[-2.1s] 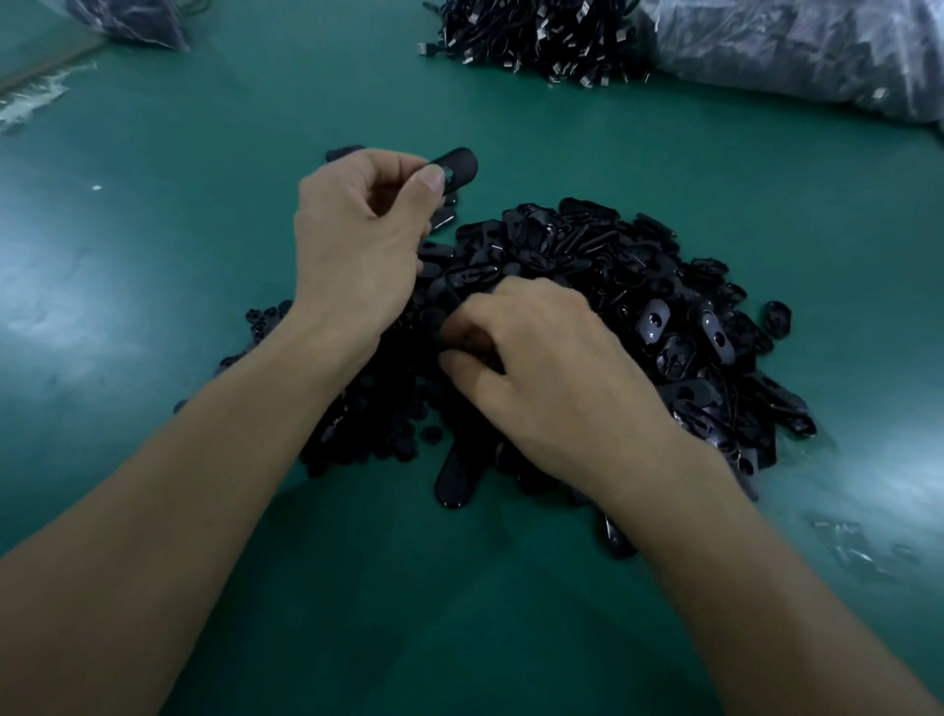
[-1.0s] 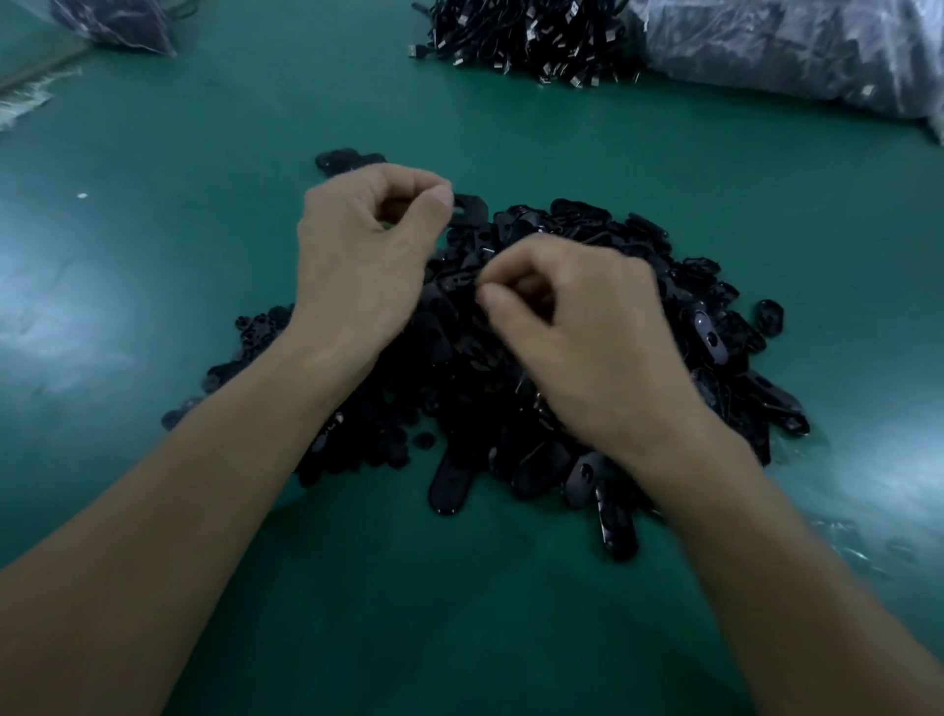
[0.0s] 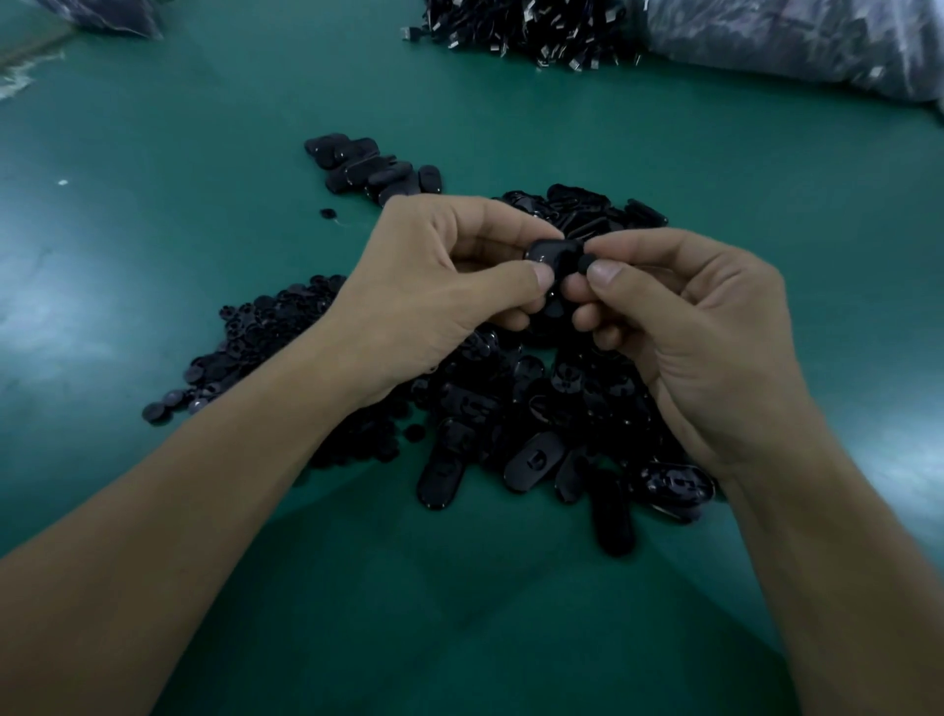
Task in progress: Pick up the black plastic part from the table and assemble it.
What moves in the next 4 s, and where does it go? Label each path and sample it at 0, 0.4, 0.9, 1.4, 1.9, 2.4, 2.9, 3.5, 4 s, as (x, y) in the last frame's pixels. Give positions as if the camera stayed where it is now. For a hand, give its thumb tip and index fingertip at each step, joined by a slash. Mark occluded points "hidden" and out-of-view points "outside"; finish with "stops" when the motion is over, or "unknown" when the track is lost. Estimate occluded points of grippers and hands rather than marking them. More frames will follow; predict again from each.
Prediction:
black oval plastic shell: (553, 258) (543, 247) (545, 258) (554, 260) (554, 268) (560, 287) (549, 305) (551, 274) (554, 279)
small round black button: (587, 264) (587, 272) (586, 264) (578, 266) (567, 267) hidden hidden hidden hidden
left hand: (540, 279)/(557, 249) (521, 265)/(537, 239) (525, 276)/(538, 251) (539, 278)/(557, 252) (543, 288)/(559, 266) (542, 299)/(561, 284) (547, 318)/(558, 298) (543, 283)/(554, 276) (553, 293)/(565, 273)
right hand: (588, 269)/(590, 253) (582, 273)/(593, 239) (581, 272)/(590, 257) (575, 278)/(584, 263) (564, 280)/(571, 262) (563, 295)/(601, 283) (575, 304)/(566, 297) (566, 286)/(567, 266) (569, 283)/(580, 281)

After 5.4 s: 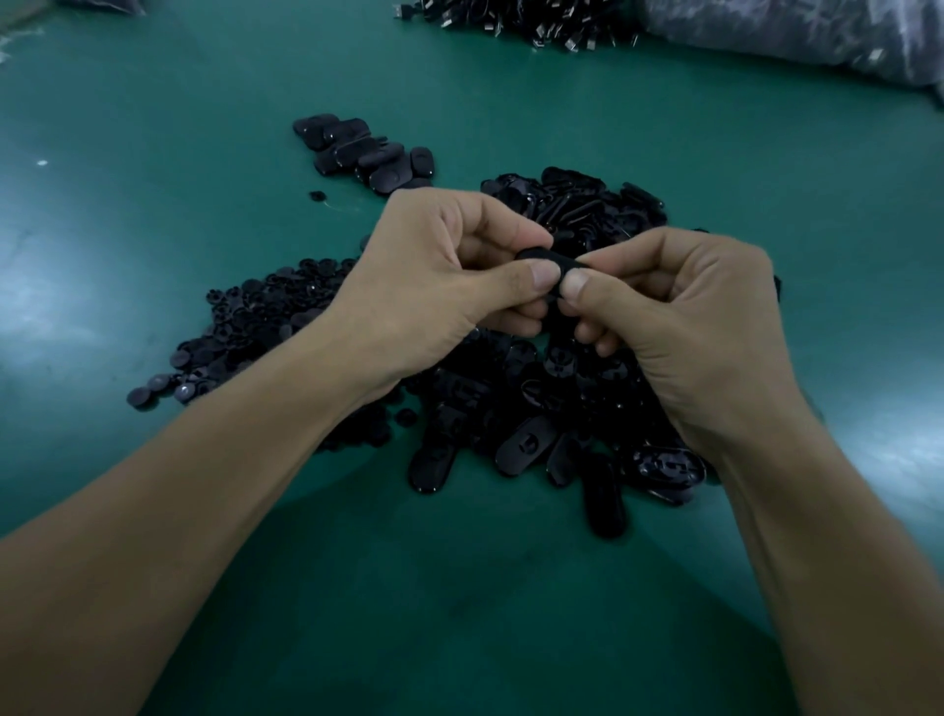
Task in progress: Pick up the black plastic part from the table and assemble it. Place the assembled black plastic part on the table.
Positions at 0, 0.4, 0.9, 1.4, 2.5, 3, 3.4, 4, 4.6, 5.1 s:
black oval plastic shell: (549, 264) (553, 266) (542, 269) (419, 134) hidden hidden (386, 167) stops
black oval plastic shell: hidden hidden hidden hidden hidden hidden (594, 274) (558, 248) (463, 171) (423, 142)
left hand: (547, 277)/(542, 254) (551, 279)/(549, 260) (540, 271)/(530, 262) (402, 142)/(397, 140) (424, 97)/(417, 116) (493, 203)/(483, 223) (511, 230)/(501, 249) (538, 266)/(548, 251) (453, 190)/(437, 180) (424, 149)/(421, 135)
right hand: (559, 275)/(576, 274) (567, 275)/(582, 275) (558, 275)/(567, 262) (585, 276)/(588, 254) (574, 300)/(555, 278) (552, 304)/(570, 282) (591, 270)/(573, 257) (589, 242)/(601, 225) (581, 253)/(588, 239) (395, 339)/(402, 321)

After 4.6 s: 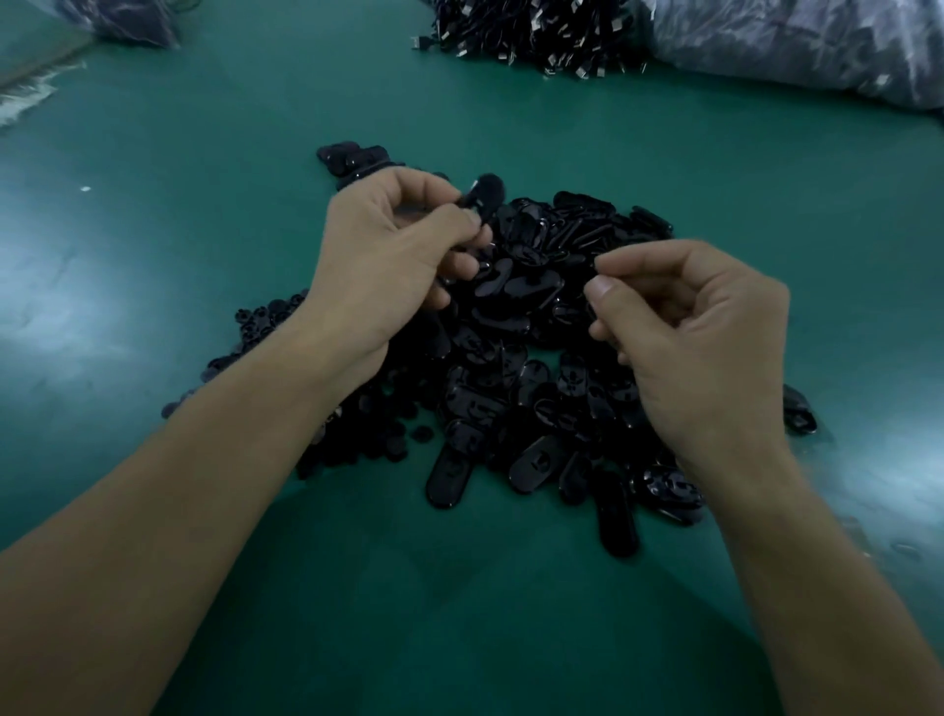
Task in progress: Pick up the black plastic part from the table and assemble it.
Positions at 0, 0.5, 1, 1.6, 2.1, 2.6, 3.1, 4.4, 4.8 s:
black oval plastic shell: (479, 201) (442, 174) (445, 194) (450, 196) (513, 264) (543, 257) (559, 258) (567, 270) (554, 288)
left hand: (470, 218)/(455, 209) (443, 180)/(440, 167) (442, 176)/(421, 183) (441, 190)/(429, 179) (508, 262)/(509, 242) (536, 284)/(539, 243) (555, 282)/(556, 239) (554, 300)/(571, 254) (547, 307)/(569, 272)
right hand: (592, 279)/(599, 266) (414, 359)/(420, 342) (394, 360)/(418, 357) (413, 340)/(414, 337) (593, 249)/(587, 232) (577, 271)/(589, 256) (588, 272)/(595, 257) (573, 277)/(583, 268) (561, 297)/(565, 281)

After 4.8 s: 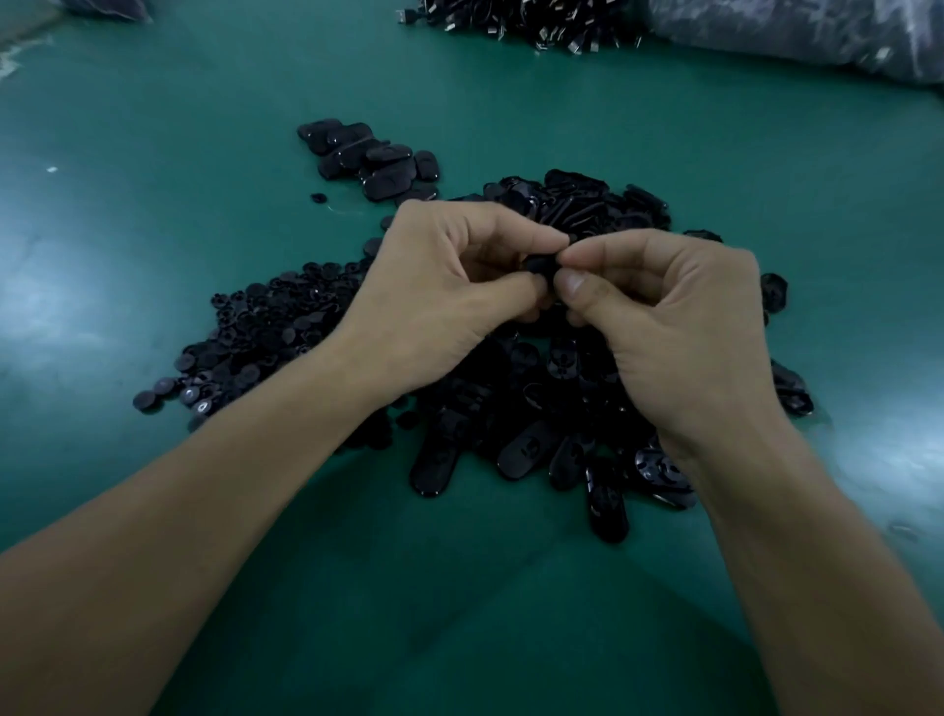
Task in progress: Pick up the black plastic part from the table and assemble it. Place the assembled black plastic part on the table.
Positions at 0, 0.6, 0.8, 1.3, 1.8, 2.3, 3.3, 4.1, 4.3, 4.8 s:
black oval plastic shell: (543, 267) (543, 269) (543, 265) (543, 254) (551, 276) (558, 288) (550, 285) (402, 139) (393, 149) hidden
left hand: (537, 288)/(559, 250) (543, 285)/(557, 254) (533, 278)/(553, 253) (527, 269)/(541, 248) (545, 289)/(558, 263) (560, 303)/(562, 267) (547, 296)/(548, 276) (388, 148)/(396, 126) (387, 142)/(387, 133) (399, 122)/(400, 117)
right hand: (551, 276)/(554, 258) (567, 265)/(537, 237) (567, 269)/(528, 247) (560, 265)/(562, 234) (560, 279)/(570, 263) (560, 295)/(579, 280) (563, 291)/(569, 275) (563, 311)/(579, 272) (579, 297)/(588, 267) (576, 296)/(571, 280)

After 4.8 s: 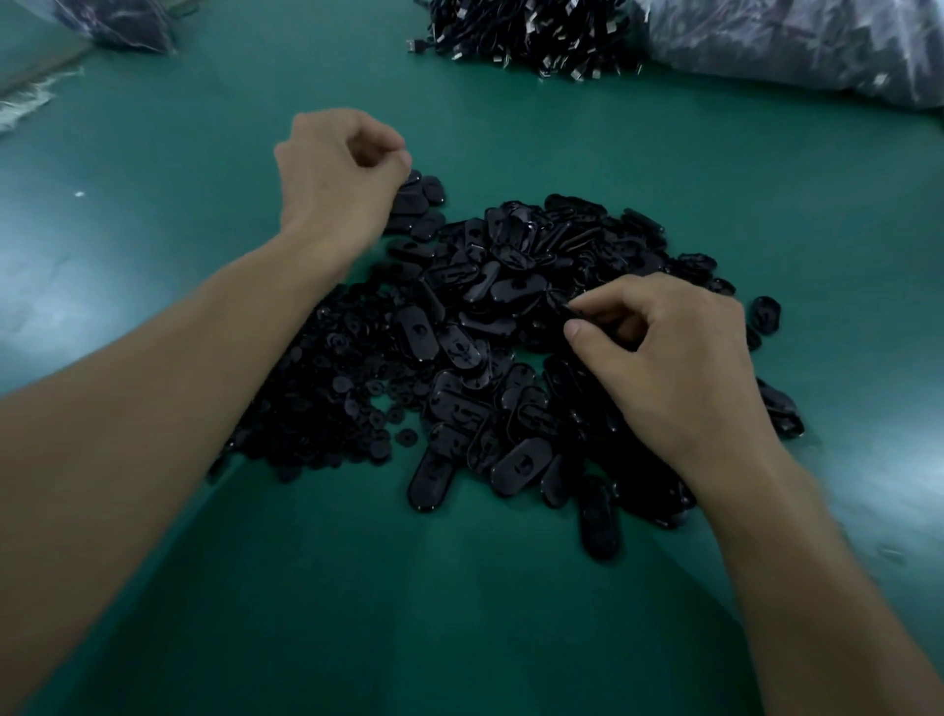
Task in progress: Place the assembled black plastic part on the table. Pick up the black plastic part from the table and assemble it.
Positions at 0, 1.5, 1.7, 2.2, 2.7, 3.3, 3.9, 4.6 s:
black oval plastic shell: (566, 310) (537, 285) (468, 221) (446, 210) (461, 220) (513, 256) (520, 270) (521, 279)
small round black button: hidden hidden hidden hidden hidden (577, 275) (578, 281) (557, 297)
left hand: (404, 152)/(406, 148) (513, 288)/(524, 275) (455, 224)/(452, 222) (436, 206)/(429, 204) (445, 216)/(449, 207) (514, 293)/(483, 268) (528, 299)/(515, 272) (510, 263)/(515, 258)
right hand: (570, 319)/(566, 303) (566, 281)/(589, 265) (551, 299)/(551, 289) (383, 375)/(408, 357) (427, 322)/(426, 330) (575, 287)/(593, 268) (576, 292)/(579, 275) (556, 296)/(573, 285)

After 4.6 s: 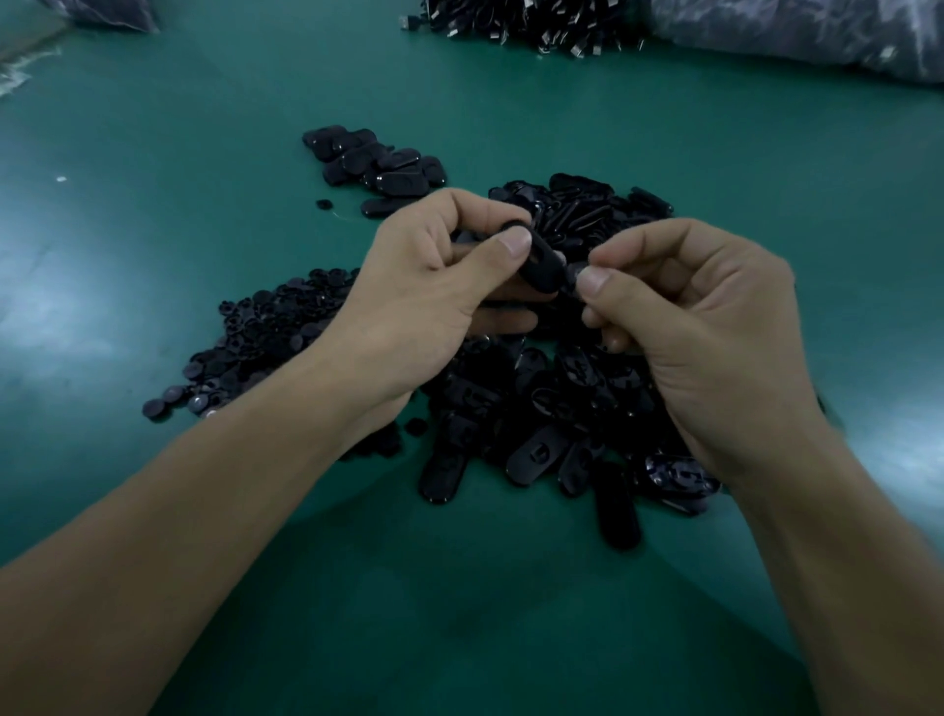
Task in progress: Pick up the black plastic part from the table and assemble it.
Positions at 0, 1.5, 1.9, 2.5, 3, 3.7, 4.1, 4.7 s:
black oval plastic shell: (535, 257) (563, 271) (563, 283) (540, 278) (559, 279) (556, 287) (558, 291) (548, 292)
left hand: (523, 241)/(528, 235) (549, 280)/(562, 252) (556, 307)/(561, 272) (542, 291)/(539, 258) (557, 289)/(553, 258) (557, 303)/(560, 270) (562, 308)/(563, 278) (549, 302)/(545, 279)
right hand: (574, 274)/(594, 262) (575, 280)/(627, 272) (562, 290)/(614, 291) (561, 287)/(595, 280) (571, 288)/(575, 268) (564, 297)/(572, 287) (563, 298)/(579, 295) (565, 295)/(563, 279)

